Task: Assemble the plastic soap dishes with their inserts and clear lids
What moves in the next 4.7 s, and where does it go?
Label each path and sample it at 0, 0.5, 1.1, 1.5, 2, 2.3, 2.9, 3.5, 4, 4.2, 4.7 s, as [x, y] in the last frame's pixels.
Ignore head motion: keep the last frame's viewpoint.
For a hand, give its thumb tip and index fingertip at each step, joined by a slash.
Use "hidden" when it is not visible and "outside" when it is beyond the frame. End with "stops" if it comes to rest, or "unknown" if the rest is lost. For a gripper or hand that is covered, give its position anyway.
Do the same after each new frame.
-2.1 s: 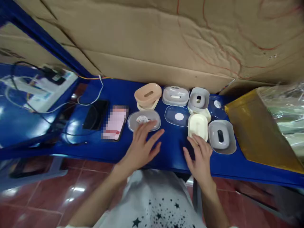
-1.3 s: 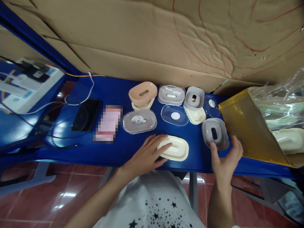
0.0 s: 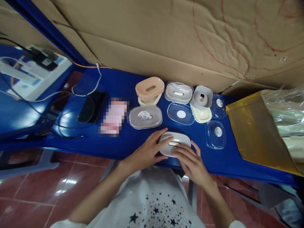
clear lid with sticker: [181, 114] [181, 114] [184, 134] [173, 142] [176, 143] [175, 143] [177, 144] [176, 144] [171, 143] [173, 141] [174, 138]
clear lid with sticker: [216, 135] [216, 135] [216, 135] [216, 135] [216, 135] [216, 135] [216, 135] [216, 135] [216, 134] [207, 139] [214, 141]
left hand: [166, 155]/[175, 137] [162, 153]/[166, 135] [161, 154]/[162, 130] [163, 157]/[168, 135] [171, 157]/[171, 132] [171, 158]/[170, 133] [173, 158]/[176, 138] [170, 159]/[174, 139] [162, 154]/[168, 136] [164, 152]/[170, 134] [149, 112]/[150, 93]
right hand: [181, 159]/[170, 155] [182, 133]/[181, 121] [201, 143]/[195, 134] [186, 135]/[179, 131] [183, 137]/[180, 128] [184, 137]/[180, 130] [182, 153]/[183, 138] [176, 159]/[177, 143] [204, 145]/[212, 133] [205, 150]/[204, 143] [175, 152]/[171, 142]

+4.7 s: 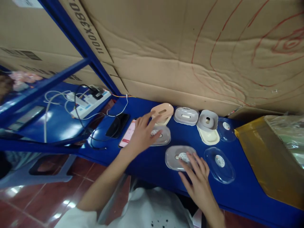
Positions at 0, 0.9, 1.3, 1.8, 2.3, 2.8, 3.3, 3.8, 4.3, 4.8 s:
grey slotted soap dish insert: [181, 158] [192, 152] [192, 152] [193, 144] stops
clear lid with sticker: [181, 158] [193, 152] [193, 152] [194, 143] stops
peach slotted soap dish insert: [162, 112] [164, 112] [165, 110] [173, 169] [171, 159] [170, 160] [164, 145] stops
cream soap dish base: [165, 121] [165, 121] [165, 121] [165, 121] [165, 121] [166, 113] [163, 99] [181, 169] [175, 168] [173, 167]
left hand: [160, 131]/[162, 116] [168, 122]/[164, 107] [163, 121]/[162, 106] [156, 182]/[172, 163] [160, 171]/[173, 159] [170, 120]/[165, 106] [163, 110]/[160, 93] [171, 184]/[187, 168] [160, 162]/[160, 144] [162, 156]/[160, 146]
right hand: [182, 173]/[178, 161] [188, 166]/[190, 153] [190, 166]/[191, 153] [199, 159]/[200, 144] [215, 170]/[216, 158] [171, 183]/[164, 176] [164, 180]/[159, 163] [200, 183]/[195, 169] [180, 178]/[181, 162] [182, 176]/[185, 159]

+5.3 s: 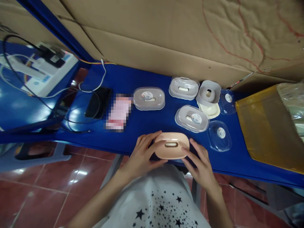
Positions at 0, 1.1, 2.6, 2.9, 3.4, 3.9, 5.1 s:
clear lid with sticker: [220, 136] [220, 136] [222, 137] [199, 149] [170, 140] [167, 142] [162, 142]
peach slotted soap dish insert: [171, 145] [171, 147] [171, 143] [171, 139] [171, 142] [166, 143] [162, 144]
left hand: [165, 157]/[166, 142] [161, 156]/[163, 147] [163, 153]/[170, 141] [163, 156]/[162, 130] [164, 154]/[165, 131] [164, 156]/[167, 131] [159, 155]/[163, 133]
right hand: [185, 158]/[182, 149] [183, 160]/[178, 155] [215, 145]/[230, 134] [200, 161]/[207, 149] [180, 152]/[176, 144] [177, 154]/[173, 145] [176, 155]/[167, 150]

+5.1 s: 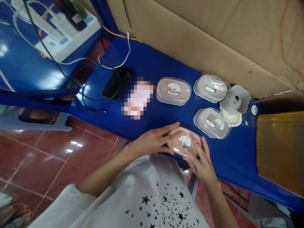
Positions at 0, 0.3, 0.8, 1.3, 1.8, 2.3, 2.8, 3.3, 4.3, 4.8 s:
grey slotted soap dish insert: [212, 124] [212, 124] [212, 124] [212, 124] [221, 123] [229, 118] stops
clear lid with sticker: [214, 123] [214, 123] [214, 123] [214, 123] [223, 122] [232, 117] stops
clear lid with sticker: [184, 142] [184, 143] [186, 143] [188, 141] [190, 111] [186, 109] [182, 103] stops
peach slotted soap dish insert: [183, 143] [183, 144] [187, 144] [190, 143] [191, 113] [187, 111] [182, 104] stops
grey soap dish with clear lid: [211, 88] [211, 88] [211, 88] [211, 88] [211, 88] [211, 88] [211, 87] [211, 89] [203, 86] [202, 89]
left hand: [172, 151]/[185, 133] [171, 152]/[183, 132] [173, 151]/[184, 133] [174, 151]/[185, 131] [172, 120]/[183, 110] [183, 132]/[193, 126] [178, 135]/[185, 131] [180, 131]/[185, 127] [183, 139]/[190, 137] [185, 142]/[192, 139]
right hand: [186, 155]/[185, 150] [185, 156]/[185, 151] [184, 157]/[187, 148] [184, 155]/[192, 144] [217, 140]/[224, 127] [227, 114]/[226, 100] [210, 98]/[215, 79] [211, 102]/[216, 82] [214, 93]/[216, 79] [207, 101]/[207, 80]

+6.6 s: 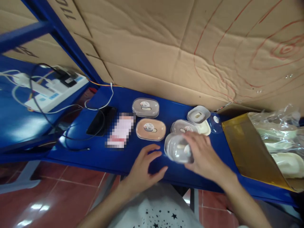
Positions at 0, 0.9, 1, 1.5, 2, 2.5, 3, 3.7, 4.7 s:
grey soap dish with clear lid: [179, 148] [170, 161] [171, 161] [169, 161] [170, 144] [171, 138] [161, 138] stops
cream soap dish base: [204, 128] [204, 128] [204, 128] [204, 128] [204, 128] [210, 139] [183, 164] [175, 163] [180, 164]
grey slotted soap dish insert: [199, 115] [199, 115] [199, 115] [199, 115] [199, 115] [199, 115] [199, 115] [210, 138] [205, 148]
left hand: [164, 165]/[163, 151] [162, 173]/[165, 151] [162, 173]/[164, 151] [159, 173]/[162, 150] [163, 154]/[164, 139] [161, 147]/[163, 134] [164, 163]/[170, 153] [163, 170]/[167, 163] [165, 173]/[170, 165]
right hand: [184, 161]/[181, 133] [176, 174]/[180, 150] [176, 174]/[180, 150] [174, 175]/[178, 151] [190, 155]/[194, 140] [203, 153]/[205, 146] [188, 183]/[181, 174] [214, 153]/[213, 152] [207, 160]/[211, 142]

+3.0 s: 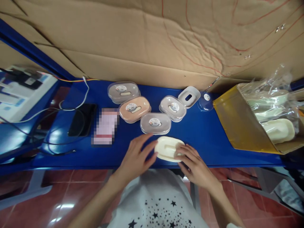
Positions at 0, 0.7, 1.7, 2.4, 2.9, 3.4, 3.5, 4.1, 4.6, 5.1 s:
grey slotted soap dish insert: [189, 97] [201, 118] [197, 130] [170, 150] [168, 149] [168, 150] [169, 151] [167, 149] [167, 149] [165, 147]
clear lid with sticker: [206, 101] [206, 101] [206, 101] [206, 101] [206, 101] [206, 101] [206, 101] [206, 101] [203, 101] [211, 123]
left hand: [155, 150]/[159, 140] [156, 157]/[158, 150] [157, 159]/[160, 151] [162, 165]/[163, 149] [160, 162]/[163, 148] [159, 164]/[163, 155] [159, 165]/[163, 155] [154, 158]/[163, 153] [159, 162]/[164, 155] [157, 159]/[162, 155]
right hand: [181, 165]/[173, 158] [205, 133]/[204, 131] [199, 140]/[203, 123] [177, 161]/[173, 144] [176, 160]/[170, 147] [176, 162]/[170, 151] [176, 162]/[170, 152] [175, 159]/[168, 150] [198, 118]/[202, 104] [204, 131]/[210, 125]

